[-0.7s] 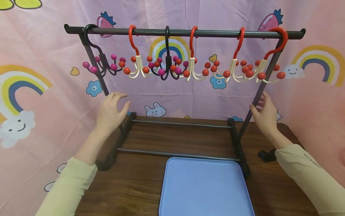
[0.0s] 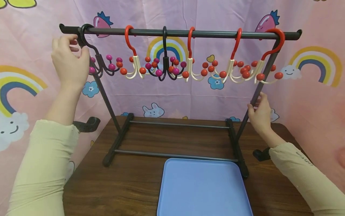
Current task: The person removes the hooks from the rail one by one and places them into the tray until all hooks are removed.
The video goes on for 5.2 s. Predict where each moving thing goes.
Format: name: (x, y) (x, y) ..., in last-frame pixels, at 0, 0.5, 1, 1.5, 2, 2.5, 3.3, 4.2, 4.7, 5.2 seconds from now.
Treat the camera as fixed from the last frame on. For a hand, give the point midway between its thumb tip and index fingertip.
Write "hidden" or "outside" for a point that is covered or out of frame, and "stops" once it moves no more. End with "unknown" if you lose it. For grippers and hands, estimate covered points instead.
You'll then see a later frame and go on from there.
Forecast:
black hook with magenta balls: (100, 59) (99, 59) (99, 56) (95, 58) (108, 87) (128, 110) (171, 137) (209, 161) (225, 169) (228, 171)
left hand: (77, 42) (79, 33) (74, 25) (73, 20) (91, 57) (113, 86) (166, 119) (206, 149) (223, 156) (226, 160)

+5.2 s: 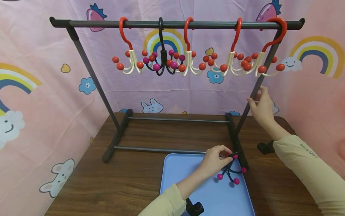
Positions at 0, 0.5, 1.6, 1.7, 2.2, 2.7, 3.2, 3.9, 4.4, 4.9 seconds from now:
red and cream hook: (132, 54) (132, 54) (132, 54) (132, 54) (132, 54) (119, 45) (119, 56) (140, 90) (163, 112) (184, 128)
left hand: (226, 156) (201, 127) (113, 28) (114, 28) (118, 26) (101, 11) (100, 22) (123, 67) (149, 94) (173, 113)

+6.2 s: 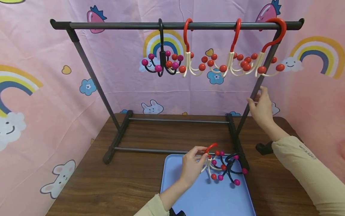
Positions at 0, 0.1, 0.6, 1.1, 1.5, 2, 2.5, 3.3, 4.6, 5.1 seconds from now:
black hook with magenta balls: (162, 55) (162, 55) (162, 55) (162, 55) (162, 55) (162, 55) (163, 56) (154, 48) (172, 125) (183, 149)
left hand: (202, 151) (203, 154) (204, 158) (188, 130) (168, 93) (152, 46) (156, 31) (137, 22) (160, 113) (173, 138)

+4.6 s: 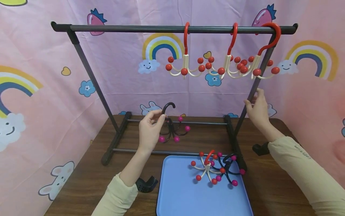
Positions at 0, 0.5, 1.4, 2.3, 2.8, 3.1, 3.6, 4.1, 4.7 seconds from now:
black hook with magenta balls: (171, 126) (182, 149) (190, 164) stops
red and cream hook: (186, 59) (186, 59) (186, 59) (186, 59) (186, 59) (186, 59) (186, 59) (185, 59) (180, 53)
left hand: (159, 114) (171, 139) (181, 155) (177, 124) (174, 86) (176, 56) (178, 38) (182, 37) (177, 30)

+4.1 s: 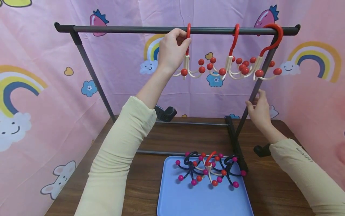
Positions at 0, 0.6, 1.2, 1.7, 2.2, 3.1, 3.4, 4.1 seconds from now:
red and cream hook: (187, 59) (182, 54) (176, 71) (172, 93) (171, 120) (177, 164) (180, 174) (181, 182)
left hand: (184, 38) (179, 31) (172, 50) (168, 77) (167, 108) (170, 154) (174, 167) (176, 177)

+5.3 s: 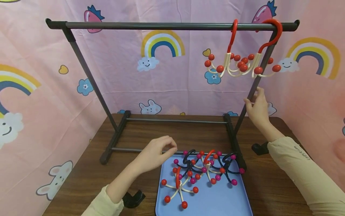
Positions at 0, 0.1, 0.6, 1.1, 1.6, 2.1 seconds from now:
left hand: (172, 150) (174, 139) (193, 92) (220, 49) (233, 36) (223, 34)

